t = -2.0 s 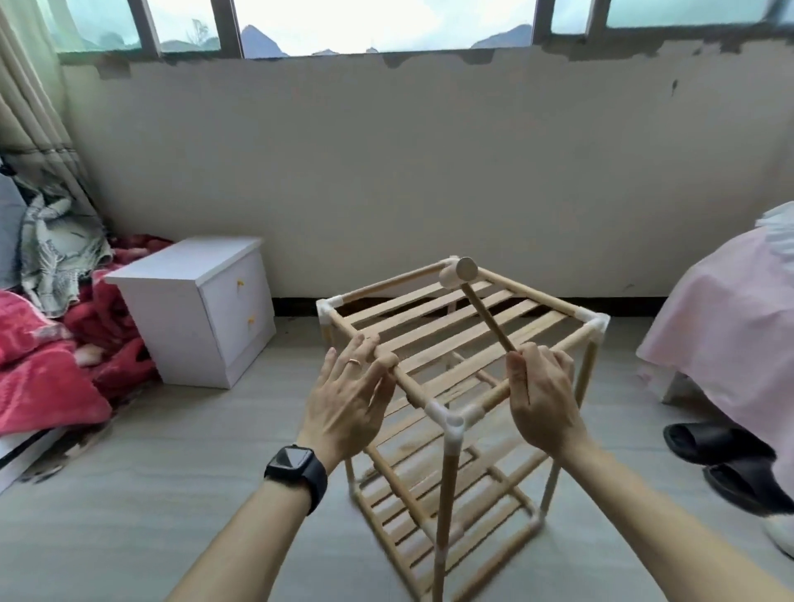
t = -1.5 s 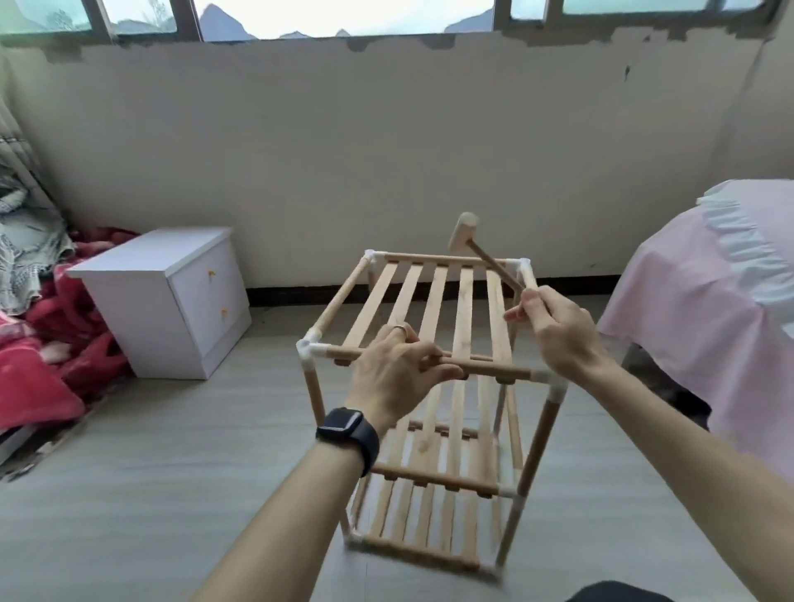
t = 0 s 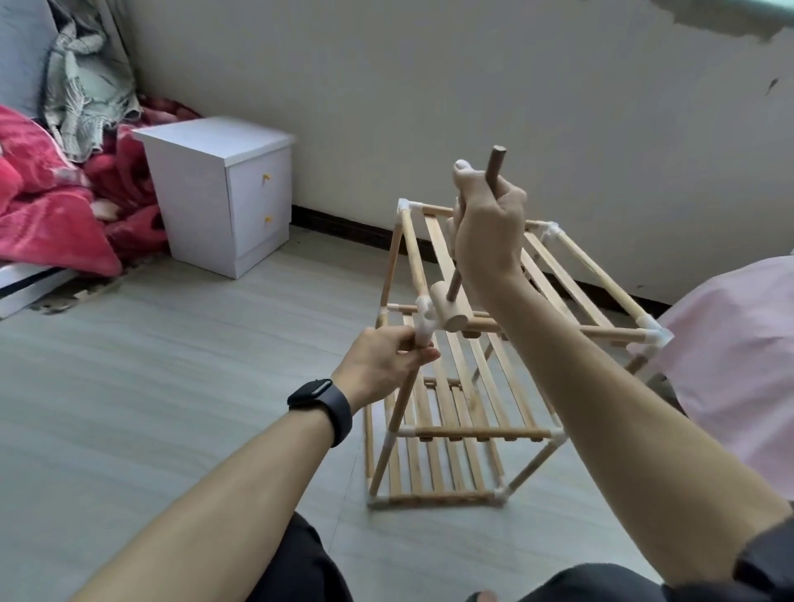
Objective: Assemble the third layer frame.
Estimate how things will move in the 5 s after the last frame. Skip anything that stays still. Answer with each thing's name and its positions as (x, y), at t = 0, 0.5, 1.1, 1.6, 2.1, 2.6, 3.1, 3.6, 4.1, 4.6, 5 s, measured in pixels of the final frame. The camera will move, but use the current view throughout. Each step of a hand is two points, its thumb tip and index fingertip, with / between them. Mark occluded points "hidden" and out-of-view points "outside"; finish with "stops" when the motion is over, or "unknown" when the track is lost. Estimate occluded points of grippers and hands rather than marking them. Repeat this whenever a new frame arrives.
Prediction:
wooden slatted rack: (478, 366) (482, 361) (474, 353) (445, 339) (447, 347) (442, 348) (456, 349) (476, 350) (454, 351) (443, 351) (440, 347)
small wooden mallet: (466, 242) (540, 257) (614, 302) (655, 337) (715, 297) (649, 358) (690, 307) (527, 277) (446, 281) (466, 220) (421, 235)
left hand: (437, 348)/(431, 352) (394, 321)/(403, 283) (477, 316)/(451, 301) (529, 332)/(499, 320) (538, 332)/(504, 317) (537, 329)/(504, 315) (559, 328)/(539, 323) (435, 313)/(418, 259) (397, 321)/(396, 313) stops
right hand: (458, 177)/(476, 211) (613, 187)/(578, 225) (609, 333)/(586, 319) (688, 359)/(663, 368) (759, 322)/(723, 331) (668, 374)/(659, 385) (708, 334)/(689, 343) (539, 303)/(526, 310) (462, 287)/(466, 268) (506, 137)/(499, 157) (435, 119)/(444, 161)

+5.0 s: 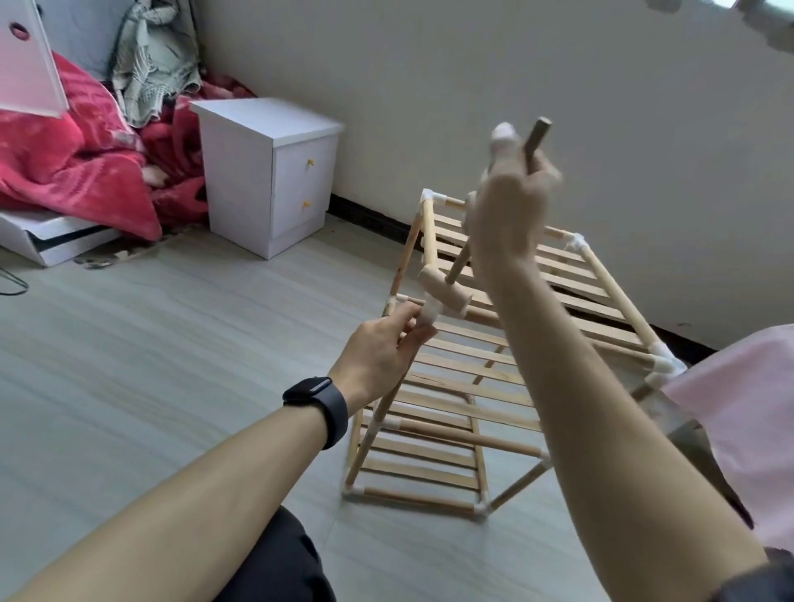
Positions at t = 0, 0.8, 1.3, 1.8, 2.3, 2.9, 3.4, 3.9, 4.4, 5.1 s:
wooden slatted rack: (471, 360) (503, 352) (500, 359) (496, 355) (501, 355) (500, 355) (499, 354) (500, 358) (508, 344) (492, 345)
small wooden mallet: (475, 238) (570, 274) (521, 304) (551, 260) (542, 275) (566, 251) (572, 241) (548, 274) (537, 280) (661, 286)
left hand: (429, 324)/(426, 316) (466, 303)/(458, 300) (456, 313)/(451, 305) (455, 313)/(452, 304) (455, 313)/(452, 304) (455, 313)/(452, 303) (454, 313)/(452, 304) (453, 316)/(451, 305) (457, 311)/(459, 323) (554, 294)/(513, 319)
right hand: (510, 113)/(515, 160) (606, 289)/(562, 292) (543, 324)/(527, 340) (569, 304)/(549, 322) (572, 303)/(553, 322) (568, 297)/(549, 312) (576, 292)/(555, 309) (569, 302)/(555, 324) (552, 305)/(550, 313) (650, 313)/(615, 325)

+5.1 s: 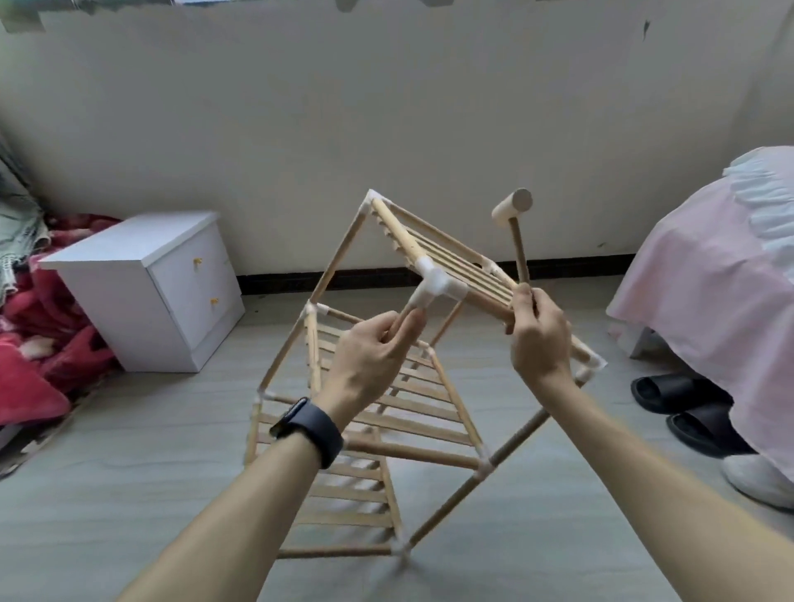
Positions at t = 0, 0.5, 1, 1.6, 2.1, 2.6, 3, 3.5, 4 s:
wooden slatted rack: (397, 385) (387, 428) (396, 436) (394, 448) (389, 445) stops
small wooden mallet: (520, 254) (581, 436) (579, 477) (641, 467) (623, 416) (592, 427) (668, 484) (624, 504) (621, 477)
left hand: (421, 313)/(402, 352) (542, 433)/(495, 445) (544, 484)/(498, 484) (543, 483)/(508, 477) (536, 481)/(503, 475) (501, 467)/(497, 467) (507, 474)/(501, 464) (511, 479)/(508, 468) (512, 476)/(507, 469)
right hand: (523, 283)/(502, 306) (575, 452)/(546, 466) (590, 496)/(563, 516) (652, 511)/(632, 471) (617, 355)/(625, 387) (597, 381)/(595, 412) (666, 482)/(663, 483) (649, 545)/(634, 526) (648, 516)/(648, 539)

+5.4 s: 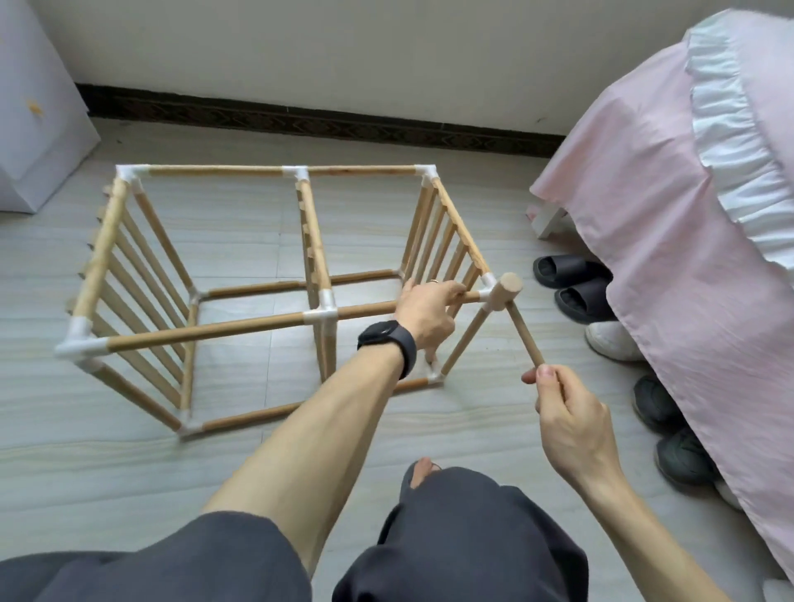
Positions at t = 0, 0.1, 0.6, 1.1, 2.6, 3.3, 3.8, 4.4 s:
wooden slatted rack: (308, 285) (307, 285) (308, 281) (301, 280) (335, 275) (353, 268) stops
small wooden mallet: (525, 336) (516, 329) (374, 327) (412, 262) (263, 306) (262, 334) (249, 321) (252, 299)
left hand: (435, 313)/(461, 294) (423, 292)/(444, 278) (300, 319)/(291, 315) (294, 317)/(285, 314) (189, 335)/(180, 339) (229, 344)/(229, 339) (229, 345)/(226, 346) (230, 344)/(225, 346)
right hand: (548, 367)/(524, 384) (532, 362)/(509, 373) (402, 348)/(394, 377) (422, 306)/(410, 325) (295, 329)/(300, 354) (294, 345)/(316, 372) (285, 338)/(309, 363) (293, 320)/(307, 351)

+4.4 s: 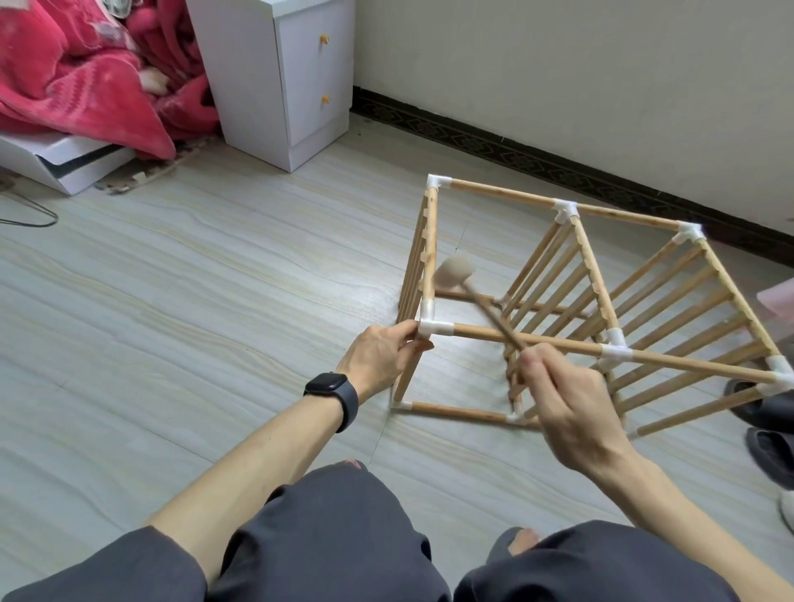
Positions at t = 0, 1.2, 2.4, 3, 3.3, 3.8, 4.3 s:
wooden slatted rack: (567, 313) (582, 305) (552, 314) (541, 284) (493, 287) (500, 315) (512, 312)
small wooden mallet: (493, 314) (518, 268) (610, 329) (680, 305) (737, 296) outside outside
left hand: (426, 337)/(417, 336) (417, 255)/(445, 253) (508, 265)/(513, 253) (513, 238)/(488, 240) (482, 261)/(465, 263) (571, 360)/(521, 328) (602, 387)/(521, 375)
right hand: (528, 349)/(519, 381) (526, 300)/(501, 324) (613, 371)/(585, 392) (694, 335)/(677, 353) (722, 331)/(718, 314) outside outside

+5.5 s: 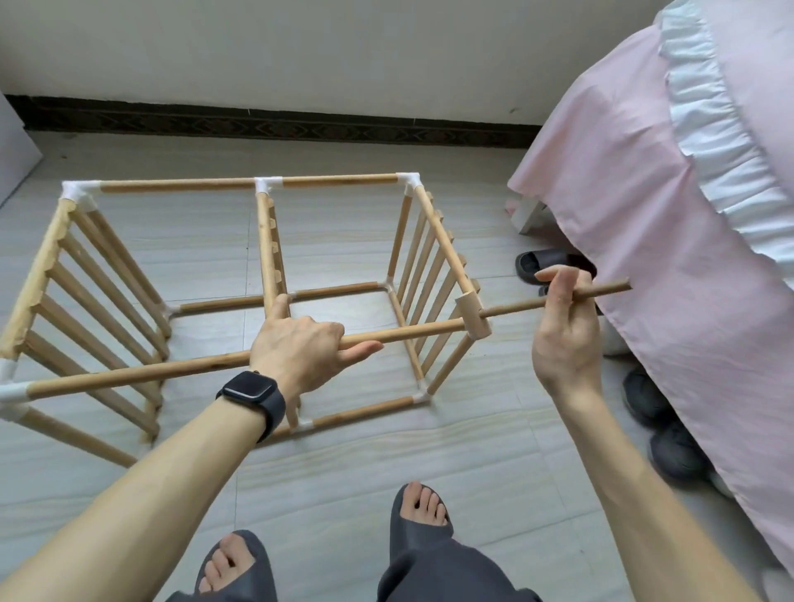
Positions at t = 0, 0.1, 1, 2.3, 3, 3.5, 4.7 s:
wooden slatted rack: (267, 310) (269, 313) (269, 316) (273, 314) (302, 286) (297, 285) (309, 293)
small wooden mallet: (536, 303) (555, 331) (517, 333) (456, 349) (380, 331) (380, 298) (181, 356)
left hand: (381, 342)/(321, 359) (382, 338)/(328, 352) (332, 342)/(281, 277) (212, 364)/(201, 353) (283, 324)/(260, 329) (281, 324)/(259, 327) (130, 384)/(131, 371)
right hand: (566, 268)/(535, 285) (568, 298)/(547, 315) (535, 350)/(526, 371) (465, 377)/(456, 389) (401, 354)/(397, 378) (398, 335)/(392, 358) (217, 364)/(228, 396)

